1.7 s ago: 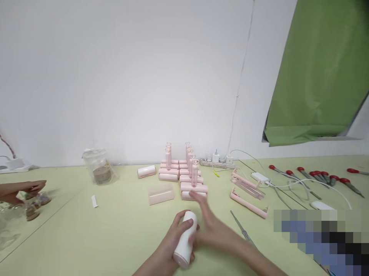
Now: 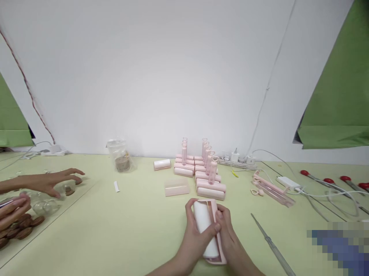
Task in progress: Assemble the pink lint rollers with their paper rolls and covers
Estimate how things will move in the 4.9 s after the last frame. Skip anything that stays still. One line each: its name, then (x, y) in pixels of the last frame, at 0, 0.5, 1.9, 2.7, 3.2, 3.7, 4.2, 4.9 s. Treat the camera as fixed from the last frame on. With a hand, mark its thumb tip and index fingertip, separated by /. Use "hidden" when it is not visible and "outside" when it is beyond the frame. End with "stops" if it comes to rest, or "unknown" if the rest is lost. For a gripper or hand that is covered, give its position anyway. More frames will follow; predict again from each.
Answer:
white paper roll: (205, 228) (202, 230) (228, 210) (216, 221) (204, 230) (212, 233) (218, 240) (217, 239)
pink roller frame: (219, 232) (211, 243) (234, 199) (217, 209) (205, 221) (212, 221) (217, 229) (217, 228)
translucent pink roller cover: (177, 189) (177, 189) (185, 197) (211, 229) (207, 237) (212, 238) (219, 245) (218, 246)
translucent pink handle tube: (276, 195) (276, 195) (276, 195) (276, 195) (276, 195) (266, 188) (233, 205) (218, 212)
left hand: (217, 220)/(198, 200) (209, 258)/(208, 211) (177, 208)/(176, 191) (204, 243)/(199, 218) (204, 243)/(199, 215) (201, 241)/(200, 209) (205, 248)/(205, 221) (208, 249)/(200, 218)
right hand: (218, 211)/(211, 207) (221, 235)/(215, 230) (233, 197)/(226, 190) (219, 211)/(211, 202) (210, 218)/(205, 210) (265, 190)/(271, 193) (235, 203)/(234, 193) (220, 214)/(221, 211)

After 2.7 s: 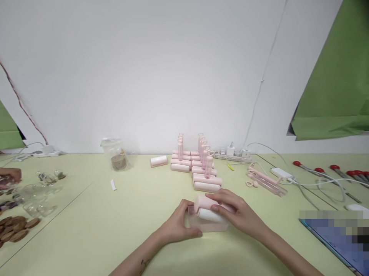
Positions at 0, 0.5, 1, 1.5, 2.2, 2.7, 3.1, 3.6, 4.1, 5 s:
white paper roll: (211, 215) (199, 224) (208, 226) (213, 233) (213, 232) (215, 235) (216, 237) (215, 235) (214, 236) (219, 235)
pink roller frame: (212, 204) (201, 215) (208, 215) (213, 222) (212, 222) (214, 223) (220, 228) (218, 226) (217, 227) (223, 227)
translucent pink roller cover: (206, 223) (203, 231) (208, 231) (214, 238) (213, 239) (215, 241) (215, 242) (215, 241) (214, 241) (218, 241)
translucent pink handle tube: (269, 185) (269, 185) (260, 181) (227, 199) (213, 207) (214, 207) (216, 206) (216, 207) (216, 207) (217, 210)
pink handle cap with loop: (252, 184) (252, 184) (252, 184) (252, 184) (252, 184) (253, 175) (245, 177) (219, 189) (218, 191) (219, 185)
left hand: (200, 236)/(195, 213) (200, 236)/(196, 210) (198, 235)/(196, 204) (202, 241)/(201, 215) (204, 242)/(197, 213) (210, 213)/(193, 177) (236, 207)/(223, 211) (233, 202)/(224, 205) (234, 205)/(221, 207) (214, 182)/(221, 200)
right hand: (214, 205)/(207, 197) (206, 213)/(201, 205) (259, 182)/(265, 184) (229, 197)/(228, 187) (214, 208)/(216, 206) (251, 172)/(250, 174) (239, 176)/(244, 181) (220, 187)/(219, 186) (219, 187)/(220, 193) (204, 187)/(190, 182)

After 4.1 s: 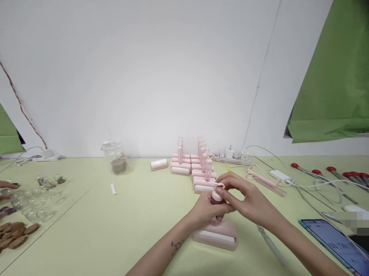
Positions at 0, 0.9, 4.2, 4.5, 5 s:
white paper roll: (215, 238) (220, 238) (180, 177) stops
pink roller frame: (218, 228) (224, 229) (181, 172) stops
translucent pink roller cover: (215, 243) (219, 243) hidden (181, 179) (181, 179)
translucent pink handle tube: (217, 209) (217, 212) (181, 161) stops
pink handle cap with loop: (218, 192) (218, 188) (181, 151) stops
white paper roll: (159, 163) (159, 163) (150, 173) (172, 194) (216, 208)
translucent pink roller cover: (159, 167) (159, 167) hidden (169, 198) (215, 206)
left hand: (234, 206)/(222, 209) (214, 183)/(221, 202) (42, 183)/(67, 188) (165, 167)/(166, 166) (220, 189)/(215, 189)
right hand: (219, 189)/(220, 194) (205, 189)/(191, 184) (146, 175)/(147, 170) (166, 185)/(165, 183) (218, 193)/(204, 194)

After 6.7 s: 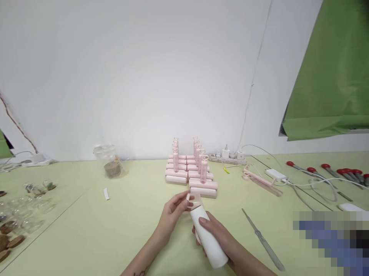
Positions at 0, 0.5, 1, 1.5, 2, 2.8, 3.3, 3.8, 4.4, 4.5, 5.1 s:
white paper roll: (208, 236) (210, 232) (206, 229) (197, 209) (213, 214) (206, 240) (197, 232) (192, 225) (191, 232) (188, 230) (197, 247)
pink roller frame: (259, 179) (259, 179) (259, 179) (259, 179) (259, 179) (258, 180) (251, 174) (206, 227) (201, 247) (196, 247) (203, 266)
round pink roll end plug: (198, 237) (193, 227) (189, 216) (185, 206) hidden hidden hidden hidden hidden hidden hidden
left hand: (188, 200)/(192, 193) (197, 216)/(202, 200) (188, 206)/(196, 196) (187, 216)/(191, 198) (199, 229)/(187, 193) (210, 231)/(209, 221) (195, 211)/(190, 207) (190, 208)/(185, 203) (204, 235)/(197, 204) (199, 240)/(197, 207) outside/(201, 246)
right hand: (199, 215)/(194, 216) (200, 217)/(197, 215) (206, 208)/(195, 207) (219, 197)/(205, 191) (207, 242)/(215, 185) (250, 176)/(252, 177) (249, 168)/(242, 172) (202, 207)/(194, 208) (204, 215)/(197, 208) (205, 223)/(197, 216) (215, 256)/(215, 258)

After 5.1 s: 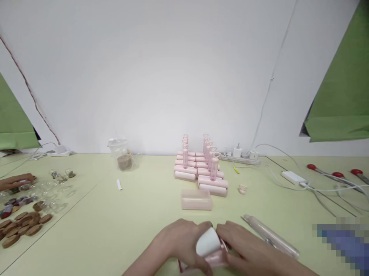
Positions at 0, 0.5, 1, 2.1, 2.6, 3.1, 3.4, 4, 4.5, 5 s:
white paper roll: (206, 243) (210, 254) (204, 229) (196, 219) (216, 238) (214, 244) (215, 245) (216, 242) (218, 246) (216, 249)
translucent pink roller cover: (197, 200) (197, 200) (197, 200) (199, 224) (217, 243) (215, 249) (216, 250) (216, 248) (220, 252) (218, 256)
pink roller frame: (212, 261) (229, 256) (216, 239) (196, 209) (216, 226) (216, 230) (216, 231) (217, 229) (214, 232) (213, 232)
translucent pink handle tube: (272, 236) (272, 236) (272, 236) hidden (267, 232) (221, 223) (217, 221) (216, 220) (216, 221) (214, 213)
left hand: outside/(210, 243) outside/(217, 249) (210, 251)/(216, 215) (192, 231)/(178, 189) (207, 245)/(194, 202) (208, 248)/(203, 222) (209, 249)/(203, 222) (208, 247)/(202, 221) (214, 257)/(197, 236) (206, 254)/(197, 231)
right hand: (224, 253)/(225, 255) (226, 258)/(231, 260) (221, 225)/(219, 234) (191, 213)/(186, 209) (261, 225)/(267, 229) (228, 224)/(222, 220) (223, 224)/(221, 218) (216, 223)/(223, 220) (216, 223)/(219, 223) (227, 182)/(230, 191)

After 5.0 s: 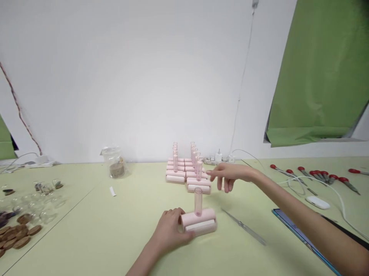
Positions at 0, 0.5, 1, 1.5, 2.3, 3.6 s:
white paper roll: (200, 226) (201, 224) (200, 224) (199, 225) (205, 220) (199, 223)
translucent pink roller cover: (201, 232) (201, 229) (200, 228) (199, 230) (205, 225) (200, 227)
pink roller frame: (198, 217) (202, 216) (203, 216) (201, 218) (207, 214) (201, 211)
pink handle cap with loop: hidden (220, 177) (199, 184) (200, 187) (201, 184) (197, 186)
left hand: (193, 235)/(186, 220) (209, 200)/(207, 187) (203, 204)/(208, 206) (204, 206)/(208, 206) (196, 182)/(203, 199) (211, 219)/(208, 192)
right hand: (207, 176)/(211, 184) (215, 177)/(214, 182) (198, 181)/(200, 190) (197, 188)/(200, 193) (189, 188)/(183, 199) (205, 188)/(196, 180)

